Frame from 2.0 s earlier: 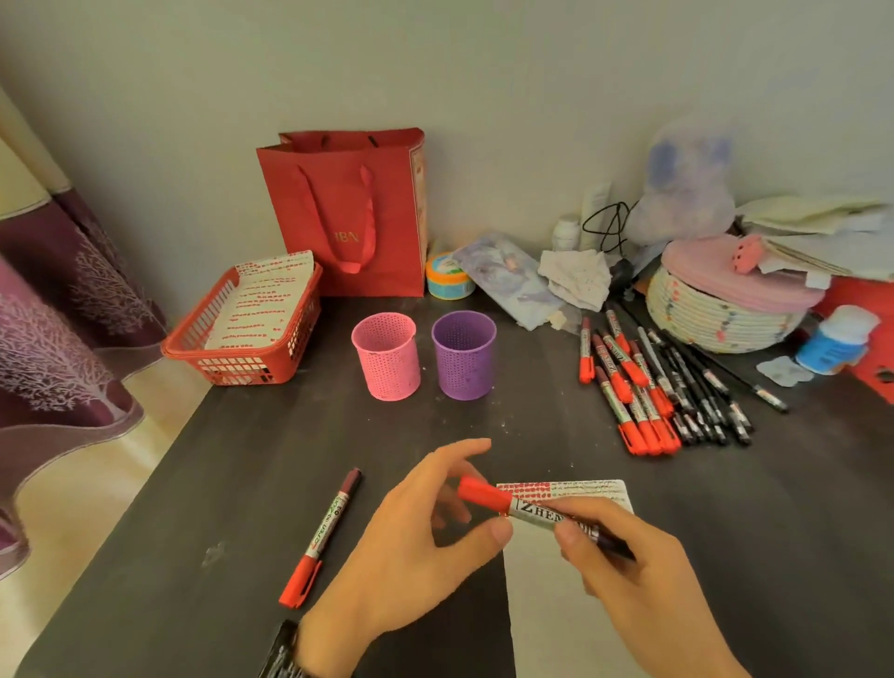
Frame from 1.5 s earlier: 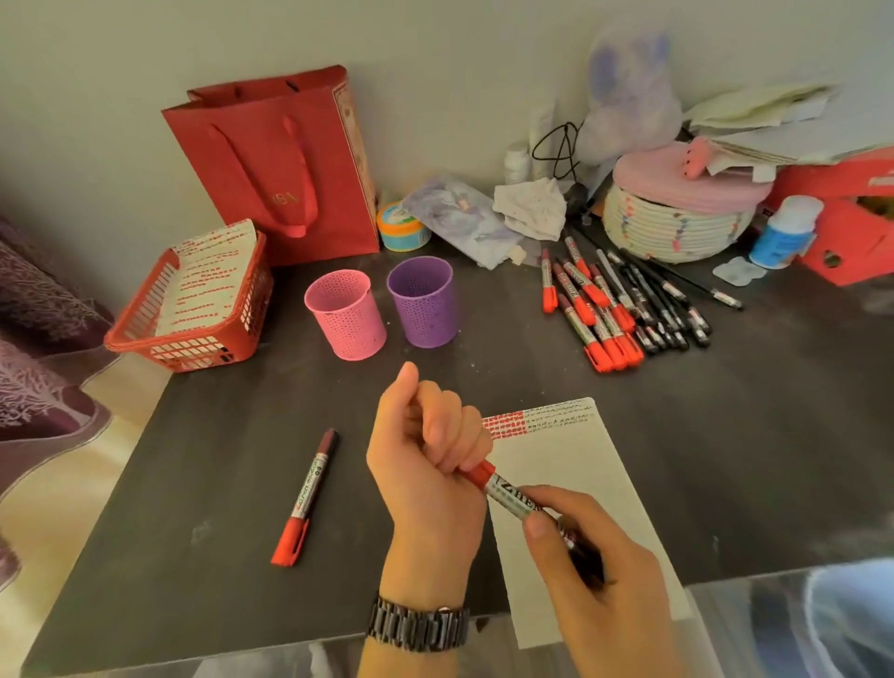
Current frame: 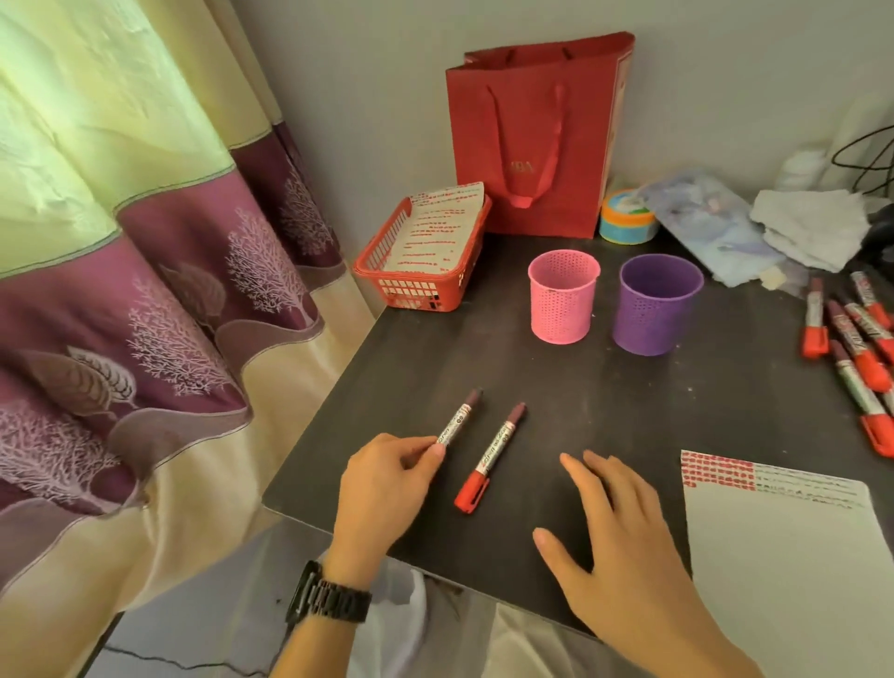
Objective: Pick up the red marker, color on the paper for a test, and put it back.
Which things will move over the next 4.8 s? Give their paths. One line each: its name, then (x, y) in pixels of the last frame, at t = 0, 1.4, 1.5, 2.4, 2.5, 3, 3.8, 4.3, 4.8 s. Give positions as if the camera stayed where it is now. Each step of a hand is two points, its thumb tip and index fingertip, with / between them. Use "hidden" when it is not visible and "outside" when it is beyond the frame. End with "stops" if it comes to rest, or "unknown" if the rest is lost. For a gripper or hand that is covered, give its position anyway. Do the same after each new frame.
red marker: (450, 431) (486, 446) stops
red marker: (814, 316) (814, 316) (814, 316) (844, 316) (837, 315) (822, 308) (783, 525) (868, 650) outside
left hand: (442, 441)/(443, 433) (470, 473)/(471, 454) (472, 474)/(476, 455) (852, 346)/(817, 320) (856, 333)/(807, 329) (780, 329)/(798, 352) (694, 517)/(728, 534) (765, 580)/(742, 652) (664, 459)/(675, 528)
right hand: (531, 521)/(565, 439) (542, 534)/(557, 469) (546, 535)/(561, 462) outside outside outside (842, 509)/(789, 478) outside outside

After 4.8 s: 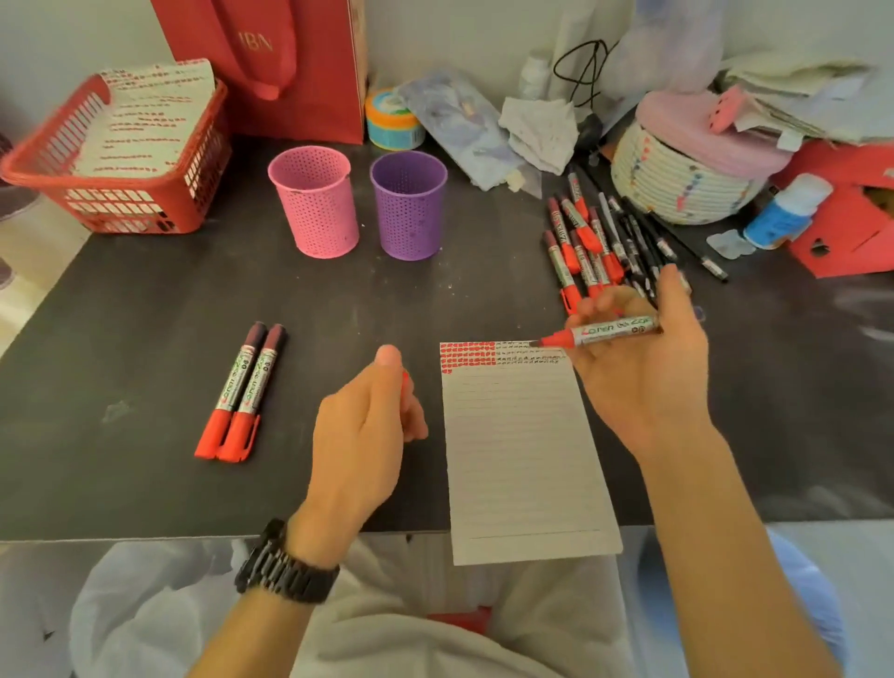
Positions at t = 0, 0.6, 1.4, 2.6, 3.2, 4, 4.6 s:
red marker: (609, 331) (515, 318) (503, 327) (508, 330) (526, 308) (564, 364) (563, 378)
left hand: (391, 349)/(415, 413) (436, 360)/(430, 341) (461, 371)/(432, 332) (460, 369)/(437, 328) (460, 367)/(434, 333) (458, 397)/(461, 394) (477, 412)/(482, 382)
right hand: (657, 265)/(599, 307) (487, 305)/(498, 336) (477, 329)/(486, 353) (483, 327)/(489, 352) (505, 292)/(512, 331) (559, 354)/(544, 362) (566, 348)/(542, 376)

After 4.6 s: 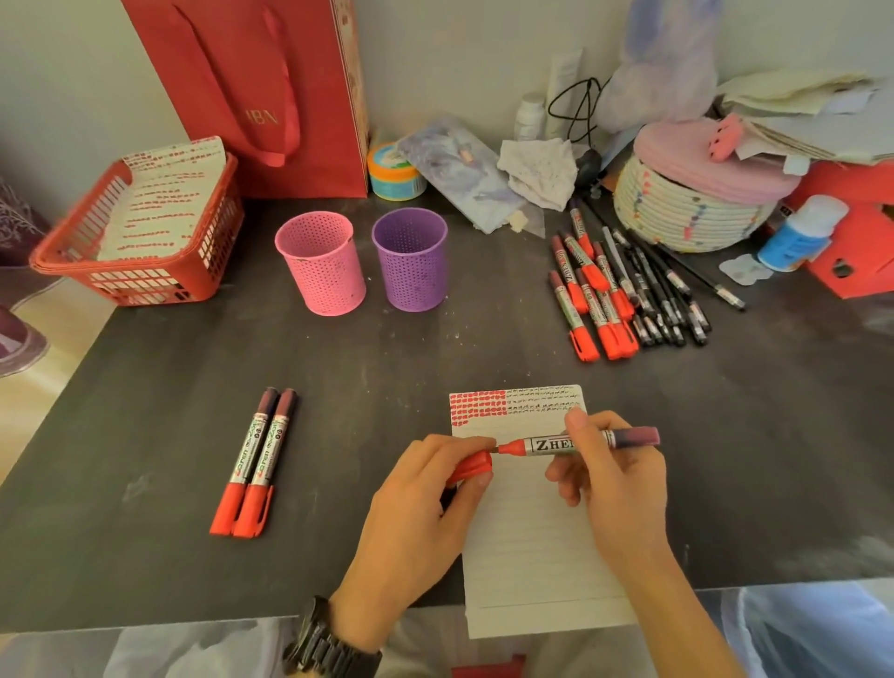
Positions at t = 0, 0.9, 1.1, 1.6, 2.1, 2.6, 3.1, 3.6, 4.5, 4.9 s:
red marker: (570, 443) (532, 461) (529, 450) (502, 439) (464, 520) (484, 594) (460, 549) (183, 457) (211, 454) (227, 456)
left hand: (487, 473)/(490, 440) (504, 475)/(507, 449) (496, 465)/(502, 432) (476, 443)/(488, 374) (390, 349)/(411, 405) (431, 412)/(423, 511) (420, 445)/(471, 489) (147, 477)/(178, 476) (205, 472)/(187, 443) (265, 475)/(242, 417)
right hand: (573, 404)/(552, 432) (526, 452)/(523, 453) (527, 430)/(521, 434) (525, 442)/(498, 427) (488, 529)/(444, 535) (519, 593)/(469, 634) (488, 546)/(471, 555) (329, 524)/(353, 421) (319, 540)/(347, 474) (305, 536)/(335, 460)

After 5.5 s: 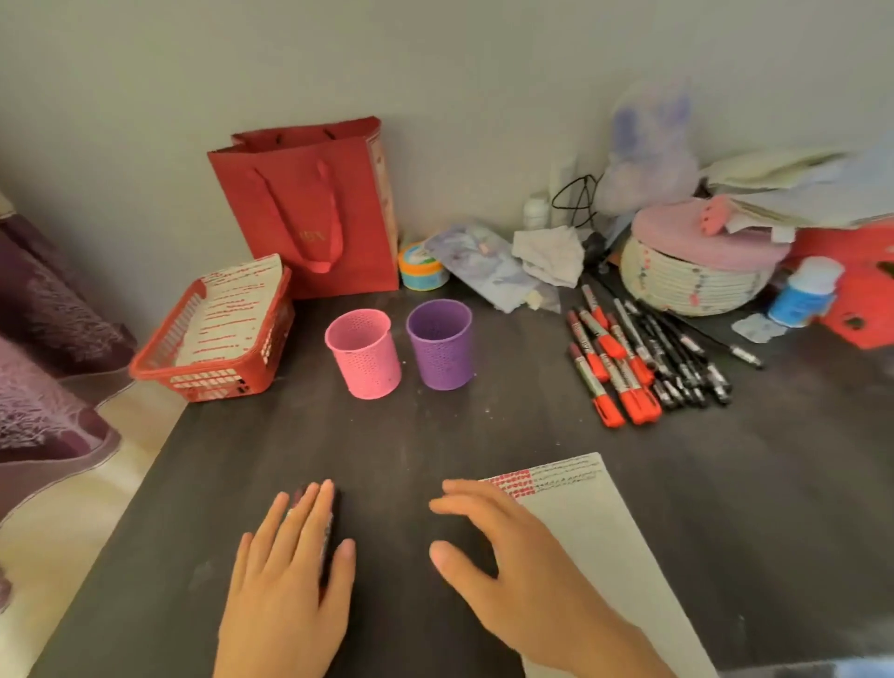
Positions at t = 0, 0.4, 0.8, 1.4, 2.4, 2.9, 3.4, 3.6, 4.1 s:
red marker: (595, 384) (595, 384) (562, 380) (497, 471) (590, 600) (673, 571) (627, 477) (607, 460) (560, 457)
left hand: (347, 541)/(330, 481) (592, 419)/(600, 388) (594, 411)/(578, 405) (469, 518)/(482, 504) (531, 576)/(511, 626) (498, 590)/(488, 647) (502, 508)/(477, 488) (506, 514)/(481, 466) (504, 512)/(478, 467)
right hand: (436, 553)/(427, 501) (618, 541)/(610, 509) (619, 528)/(602, 487) (616, 512)/(607, 473) (600, 527)/(612, 583) (672, 472)/(711, 557) (659, 417)/(580, 459) (568, 428)/(559, 452) (522, 453)/(536, 473)

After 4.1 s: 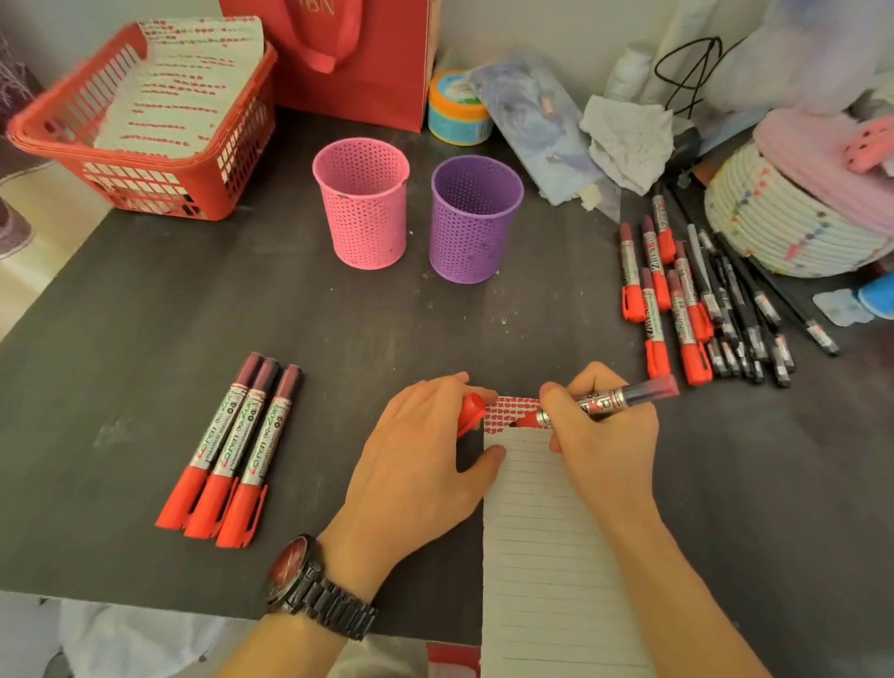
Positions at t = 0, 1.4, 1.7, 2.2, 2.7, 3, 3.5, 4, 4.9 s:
red marker: (595, 405) (585, 407) (585, 407) (613, 400) (670, 447) (661, 508) (658, 511) (587, 514) (554, 660)
left hand: (509, 449)/(489, 388) (508, 450)/(487, 393) (506, 450)/(484, 395) (506, 448)/(487, 393) (510, 446)/(500, 396) (508, 477)/(495, 441) (544, 497)/(547, 463) (531, 503)/(540, 465) (505, 428)/(473, 551)
right hand: (549, 387)/(563, 418) (540, 385)/(549, 415) (539, 383)/(547, 414) (562, 379)/(574, 411) (679, 445)/(625, 409) (679, 502)/(659, 504) (690, 498)/(648, 499) (612, 525)/(593, 518) outside/(522, 655)

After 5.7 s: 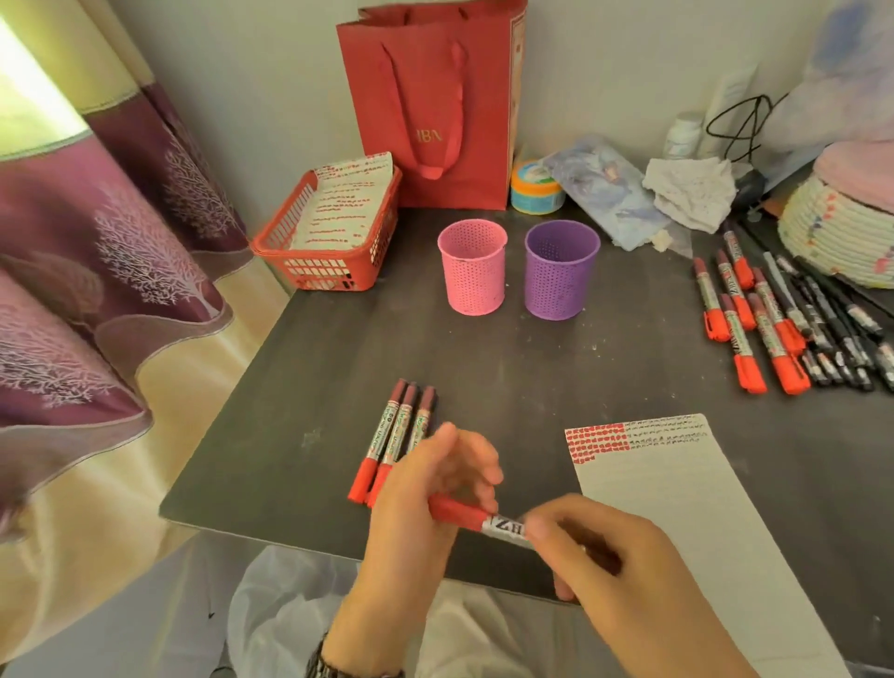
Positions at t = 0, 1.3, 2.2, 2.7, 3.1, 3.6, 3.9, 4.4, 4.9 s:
red marker: (513, 530) (367, 428) (413, 397) stops
red marker: (710, 299) (710, 299) (710, 299) (710, 299) (704, 299) (657, 321) (612, 410) (708, 477) (725, 531)
left hand: (463, 433)/(492, 477) (363, 444)/(354, 431) (458, 454)/(436, 389) (711, 377)/(714, 331) (725, 317)/(717, 309) (644, 343)/(659, 338) (595, 415)/(612, 405) (668, 466)/(677, 494) (675, 492)/(645, 557)
right hand: (526, 513)/(513, 525) (440, 529)/(466, 479) (503, 494)/(498, 436) (771, 490)/(740, 489) (763, 515)/(747, 473) (767, 496)/(745, 461) (744, 513)/(749, 475) (729, 451)/(684, 457) (780, 427)/(819, 512)

